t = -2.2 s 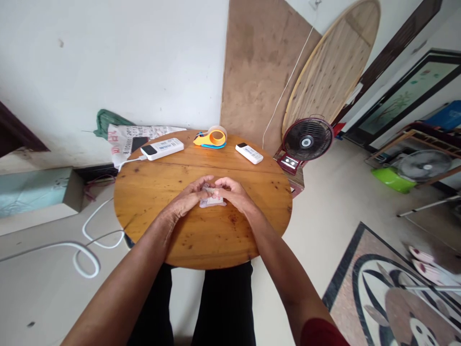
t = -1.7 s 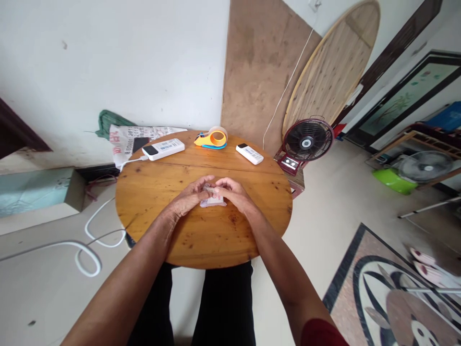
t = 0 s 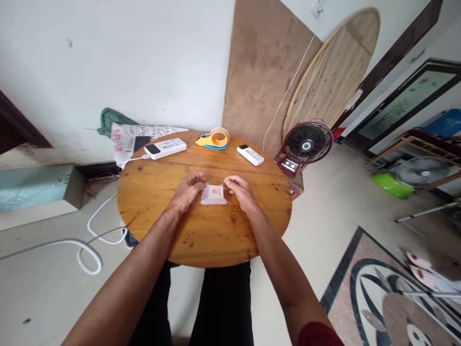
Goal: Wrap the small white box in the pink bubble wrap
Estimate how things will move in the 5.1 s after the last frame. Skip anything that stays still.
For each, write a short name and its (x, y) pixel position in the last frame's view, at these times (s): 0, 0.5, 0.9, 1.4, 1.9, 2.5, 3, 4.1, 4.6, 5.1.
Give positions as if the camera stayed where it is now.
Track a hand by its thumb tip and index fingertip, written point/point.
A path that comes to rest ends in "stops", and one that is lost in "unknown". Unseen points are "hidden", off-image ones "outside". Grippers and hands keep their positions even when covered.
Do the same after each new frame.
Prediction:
left hand: (206, 185)/(205, 176) (209, 187)/(208, 179) (211, 188)/(207, 176) (213, 188)/(208, 173) (216, 190)/(211, 174) (218, 191)/(214, 177) (218, 190)/(217, 183) (221, 195)/(221, 189) (220, 195)/(217, 184) (218, 195)/(218, 184)
right hand: (226, 181)/(225, 182) (227, 180)/(225, 181) (227, 181)/(226, 180) (222, 185)/(223, 179) (224, 182)/(224, 178) (223, 183)/(221, 184) (220, 190)/(218, 191) (222, 187)/(219, 195) (221, 190)/(220, 186) (218, 193)/(217, 187)

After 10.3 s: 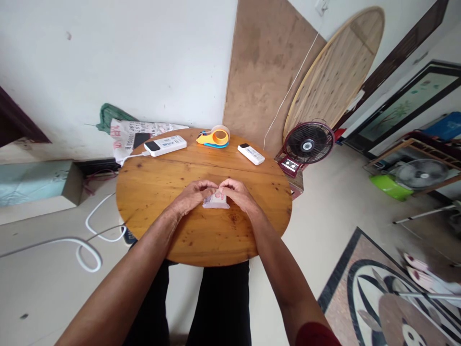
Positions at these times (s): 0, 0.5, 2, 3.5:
left hand: (219, 191)/(219, 189) (220, 193)/(219, 190) (220, 194)/(217, 191) (212, 184)/(212, 184)
right hand: (220, 190)/(220, 191) (219, 190)/(219, 190) (217, 195)/(219, 193) (220, 199)/(217, 191)

